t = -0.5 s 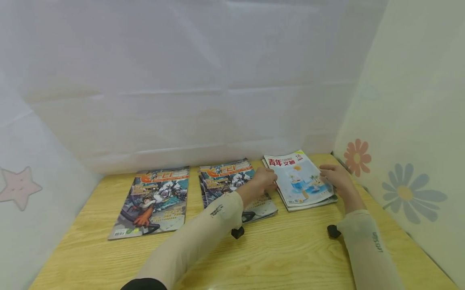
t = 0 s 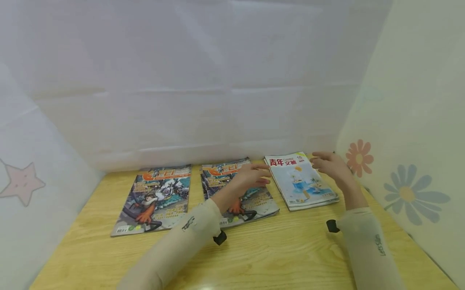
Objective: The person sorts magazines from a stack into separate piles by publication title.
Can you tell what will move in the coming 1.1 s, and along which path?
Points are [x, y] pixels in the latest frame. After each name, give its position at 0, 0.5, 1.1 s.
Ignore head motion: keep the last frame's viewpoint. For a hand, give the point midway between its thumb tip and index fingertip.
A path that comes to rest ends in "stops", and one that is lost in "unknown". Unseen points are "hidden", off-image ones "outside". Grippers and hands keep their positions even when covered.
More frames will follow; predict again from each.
left hand: [263, 170] [238, 172] [207, 178]
right hand: [307, 156] [278, 159] [256, 173]

